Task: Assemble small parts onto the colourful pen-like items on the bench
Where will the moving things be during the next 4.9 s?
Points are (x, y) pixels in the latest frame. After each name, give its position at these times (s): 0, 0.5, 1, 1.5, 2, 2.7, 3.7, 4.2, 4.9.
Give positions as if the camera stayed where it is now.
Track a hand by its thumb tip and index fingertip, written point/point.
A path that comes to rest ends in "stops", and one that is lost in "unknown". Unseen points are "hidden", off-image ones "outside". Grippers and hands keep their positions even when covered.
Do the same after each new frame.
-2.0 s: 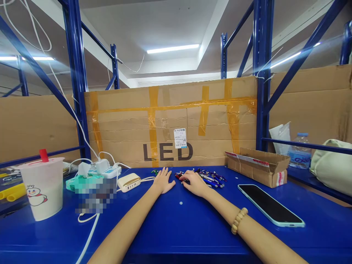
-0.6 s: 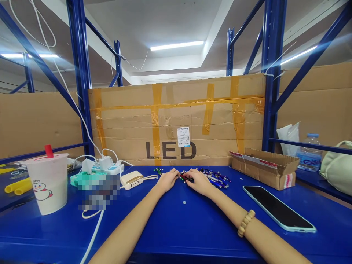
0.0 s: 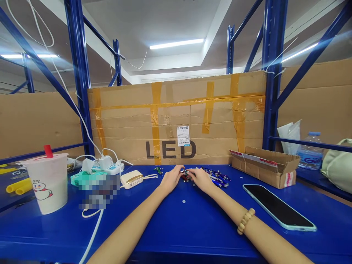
green metallic pen-like item: hidden (183, 174) (176, 177) (174, 169) (174, 170) (172, 170) (176, 171) stops
left hand: (183, 173)/(185, 170) (184, 174)/(180, 179) (179, 175)/(174, 178) (183, 166)/(180, 172) (184, 170)/(177, 172) (183, 168)/(176, 171) (185, 171)/(178, 174) stops
right hand: (189, 172)/(185, 175) (190, 167)/(186, 167) (189, 168)/(187, 169) (187, 171)/(184, 171) (186, 175)/(181, 175) (185, 175)/(181, 175) (185, 176)/(182, 177) stops

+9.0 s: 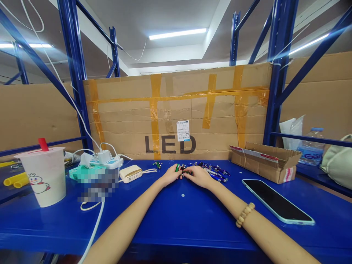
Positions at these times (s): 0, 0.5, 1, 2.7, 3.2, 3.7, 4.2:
right hand: (185, 173)/(182, 175) (185, 174)/(182, 175) (185, 174)/(182, 175) (185, 171)/(186, 174) (187, 166)/(187, 171) (188, 164)/(187, 170) (184, 171)/(181, 171)

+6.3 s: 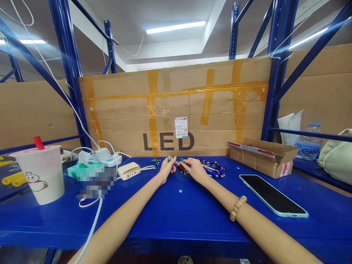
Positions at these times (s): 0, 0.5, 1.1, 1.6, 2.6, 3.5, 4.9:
green metallic pen-like item: (169, 160) (167, 159) (167, 159) (168, 160) (173, 162) (176, 163) (169, 160)
left hand: (178, 156)/(174, 161) (172, 157)/(171, 160) (173, 157)/(172, 160) (174, 158)/(173, 161) (179, 162)/(177, 165) (180, 165)/(180, 168) (175, 162)/(173, 163)
right hand: (182, 162)/(182, 168) (180, 170)/(178, 169) (187, 170)/(187, 171) (187, 170)/(186, 171) (186, 165)/(184, 165) (182, 165)/(181, 165) (188, 172)/(185, 170)

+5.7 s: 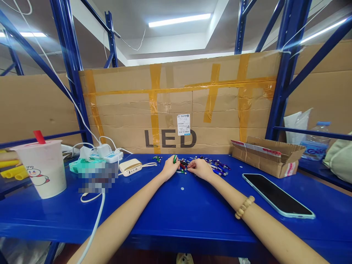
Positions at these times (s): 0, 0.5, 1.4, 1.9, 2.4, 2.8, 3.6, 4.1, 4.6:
green metallic pen-like item: (175, 159) (178, 162) (180, 164) (178, 162) (178, 162) (179, 163) (180, 163) stops
left hand: (179, 162)/(178, 163) (182, 166)/(184, 165) (182, 166)/(185, 164) (182, 165)/(183, 166) (181, 166)/(181, 167) (181, 166)/(181, 167) (182, 167)/(183, 168) stops
right hand: (189, 169)/(188, 168) (184, 161)/(180, 161) (183, 163)/(180, 160) (186, 161)/(183, 159) (185, 170)/(184, 168) (187, 169)/(186, 170) (189, 169)/(187, 168) (189, 169)/(187, 168) (191, 168)/(191, 168)

